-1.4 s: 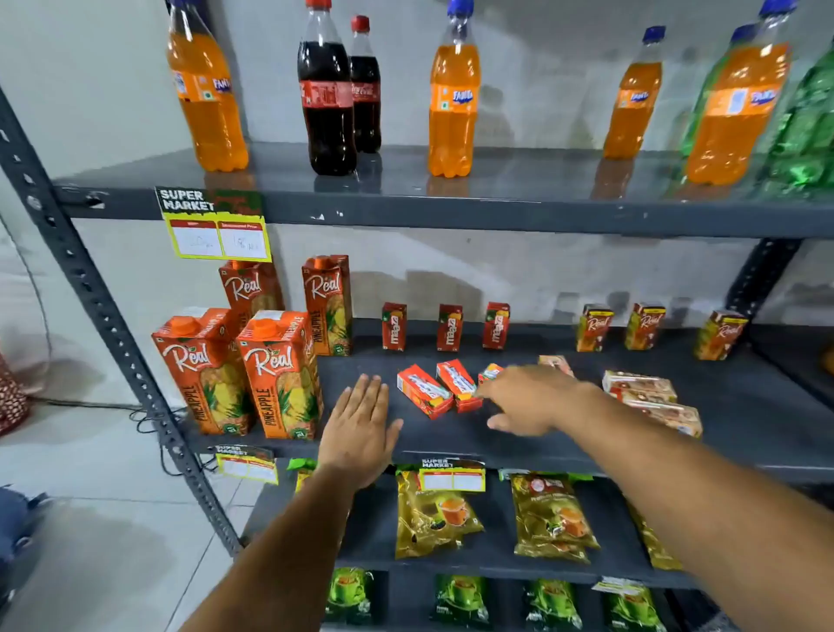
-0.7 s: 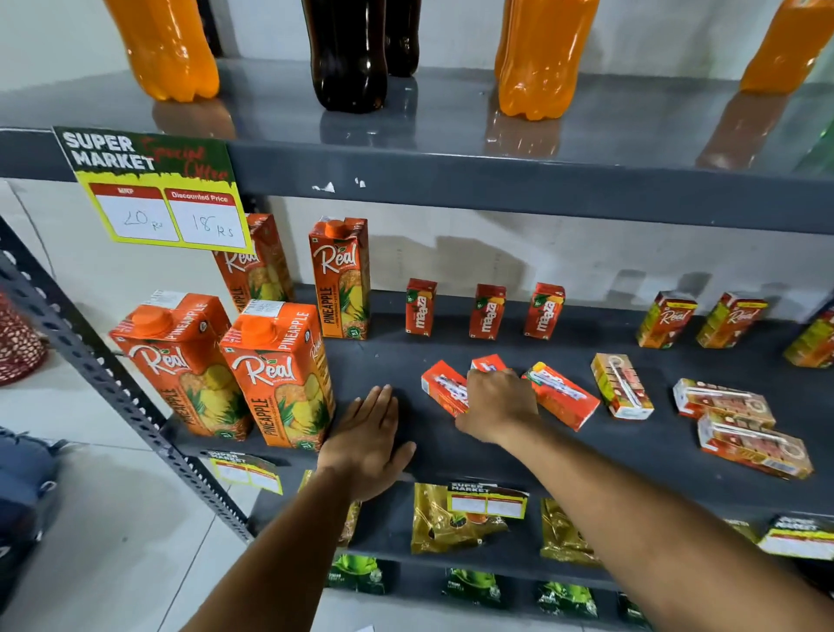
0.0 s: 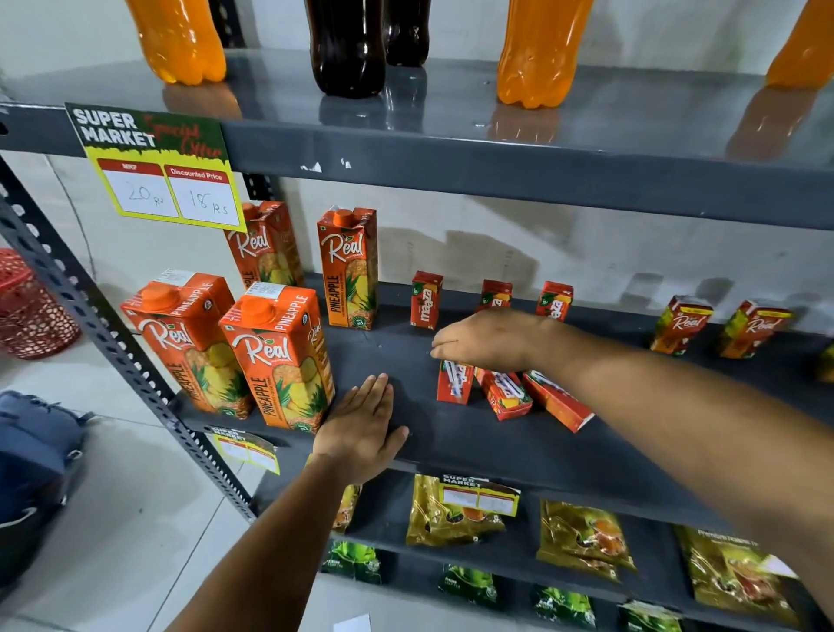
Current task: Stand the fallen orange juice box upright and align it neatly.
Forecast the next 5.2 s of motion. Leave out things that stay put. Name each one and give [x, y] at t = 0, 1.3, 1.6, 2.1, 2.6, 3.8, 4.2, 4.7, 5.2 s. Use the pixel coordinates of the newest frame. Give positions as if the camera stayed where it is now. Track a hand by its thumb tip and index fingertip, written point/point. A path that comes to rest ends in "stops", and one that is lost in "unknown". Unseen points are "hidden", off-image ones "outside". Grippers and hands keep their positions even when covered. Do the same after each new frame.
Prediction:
small orange Maaza juice box: [504, 392] [499, 383] [496, 381] [505, 364] [512, 379] stops
small orange Maaza juice box: [559, 400] [559, 400] [559, 400] [559, 400] [559, 400] [558, 389] [554, 395] [559, 372] [554, 375]
right hand: [457, 356]/[433, 353] [497, 415]/[529, 397] [497, 404]/[531, 386] [530, 374]/[518, 342] [515, 365]/[490, 360] [547, 420]/[578, 395] [546, 400]/[572, 392] [533, 387]/[568, 382] [543, 348]/[560, 321]

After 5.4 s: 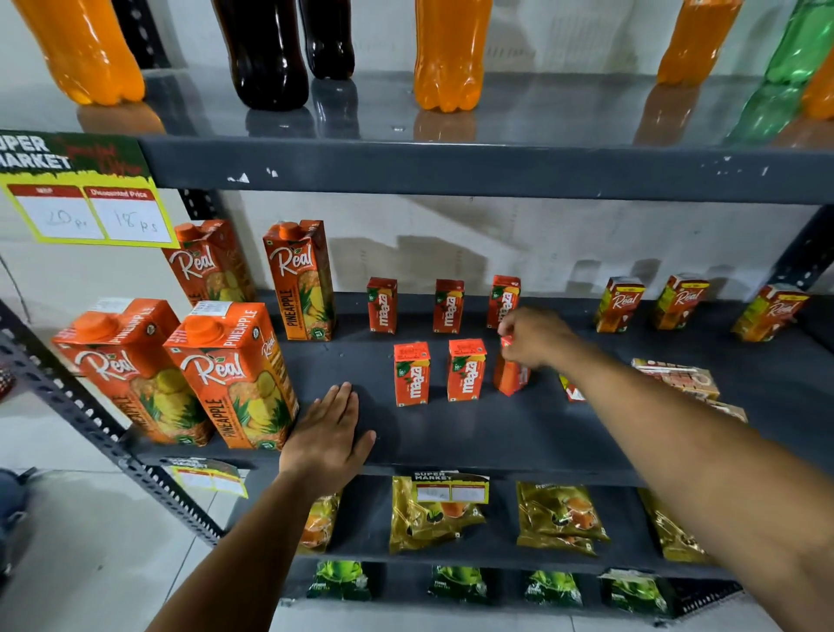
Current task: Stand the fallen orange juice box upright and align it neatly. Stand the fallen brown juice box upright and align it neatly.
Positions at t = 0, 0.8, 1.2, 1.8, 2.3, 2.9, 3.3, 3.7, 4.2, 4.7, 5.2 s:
small brown Real juice box: [676, 378] [676, 378] [681, 379] [721, 344] [752, 359] [771, 359] [783, 365] [786, 365] [817, 321] [795, 346] [809, 366]
left hand: [370, 427]/[350, 386] [443, 457]/[415, 420] [600, 438]/[559, 403] [600, 441]/[558, 404] [604, 445]/[555, 420] [610, 442]/[558, 412] stops
right hand: [504, 352]/[499, 330] [680, 358]/[656, 318] [714, 397]/[703, 386] [708, 376]/[721, 352] [786, 366]/[756, 337] [778, 335]/[725, 322] [732, 340]/[775, 345] [737, 336]/[782, 351] [799, 332]/[759, 336] [747, 366]/[751, 344] [795, 368]/[829, 334]

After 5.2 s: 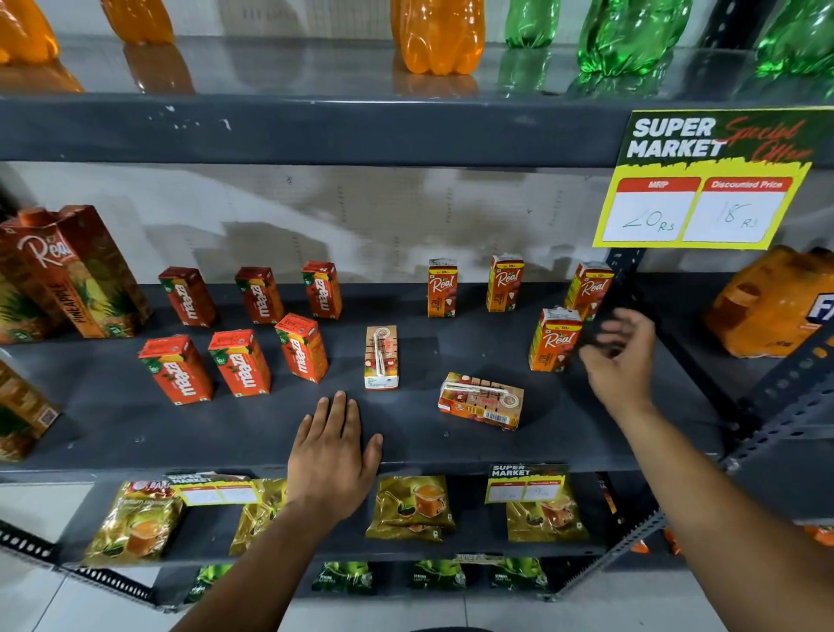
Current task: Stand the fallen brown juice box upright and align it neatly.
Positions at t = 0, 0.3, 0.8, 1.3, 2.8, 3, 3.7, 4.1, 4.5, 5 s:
small brown Real juice box: [481, 400] [481, 399] [475, 397] [473, 352] [479, 356] [480, 349] stops
small brown Real juice box: [380, 357] [380, 357] [380, 357] [380, 357] [380, 357] [380, 357] [399, 381] [614, 392] [620, 354] [619, 351]
left hand: [375, 432]/[348, 398] [374, 432]/[349, 397] [374, 432]/[348, 396] [374, 431]/[349, 396] [374, 432]/[348, 395] [375, 431]/[349, 394] [357, 433]/[338, 394] [395, 415]/[372, 379] stops
right hand: [571, 347]/[601, 311] [491, 430]/[500, 374] [483, 430]/[486, 381] [455, 375]/[487, 359] [491, 336]/[458, 328] [496, 327]/[444, 295] [413, 419]/[422, 402] [665, 387]/[618, 361] [638, 340]/[600, 326] [614, 333]/[640, 320]

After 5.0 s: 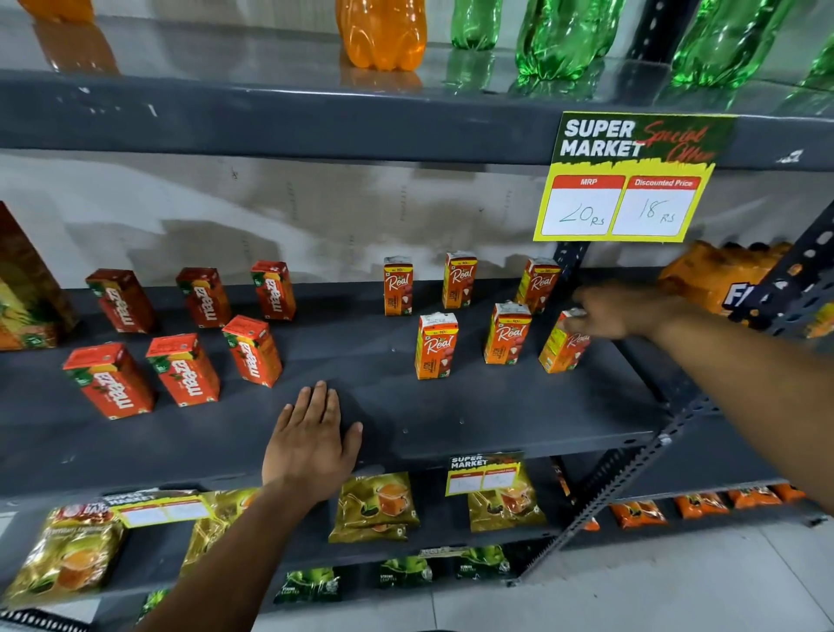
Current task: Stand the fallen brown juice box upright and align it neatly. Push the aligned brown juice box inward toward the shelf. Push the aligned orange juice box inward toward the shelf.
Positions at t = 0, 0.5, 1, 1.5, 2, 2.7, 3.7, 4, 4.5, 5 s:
small brown Real juice box: [507, 334] [507, 334] [507, 334] [504, 334] [520, 382] [523, 397] stops
small brown Real juice box: [437, 345] [437, 345] [442, 339] [468, 334] [477, 382] [480, 401] [480, 404] [484, 405] [486, 417] [486, 417]
small brown Real juice box: [566, 341] [569, 340] [555, 335] [535, 333] [558, 378] [565, 392] [568, 395] [572, 396] [572, 396] hidden
left hand: [355, 420]/[329, 384] [393, 414]/[353, 364] [463, 369]/[442, 340] [491, 363]/[485, 326] [504, 414]/[489, 373] [514, 439]/[488, 395] [518, 450]/[487, 377] [514, 454]/[484, 365] [429, 463]/[388, 404] [123, 422]/[20, 400]
right hand: [560, 325]/[583, 312] [585, 346]/[592, 298] [544, 363]/[540, 333] [515, 373]/[511, 335] [526, 422]/[523, 374] [534, 436]/[535, 402] [547, 445]/[541, 363] [598, 470]/[630, 377] [540, 529]/[529, 499] [290, 430]/[302, 361]

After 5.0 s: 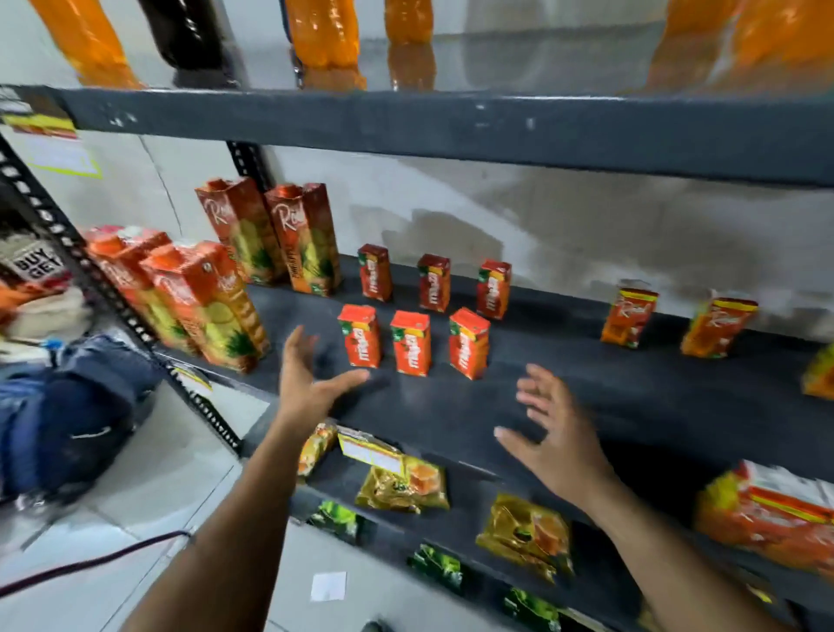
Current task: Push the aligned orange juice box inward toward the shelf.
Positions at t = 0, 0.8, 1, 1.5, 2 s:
small orange Maaza juice box: [361, 336] [382, 335] [382, 336] [361, 372] [355, 373]
small orange Maaza juice box: [412, 343] [417, 341] [417, 345] [397, 383] [393, 386]
small orange Maaza juice box: [468, 344] [455, 350] [456, 354] [441, 396] [437, 399]
left hand: [367, 375]/[309, 333] [400, 367]/[398, 328] [401, 369]/[399, 332] [375, 412]/[380, 369] [370, 415]/[379, 373]
right hand: [494, 434]/[519, 371] [411, 376]/[424, 344] [409, 377]/[421, 347] [388, 417]/[405, 385] [381, 418]/[404, 381]

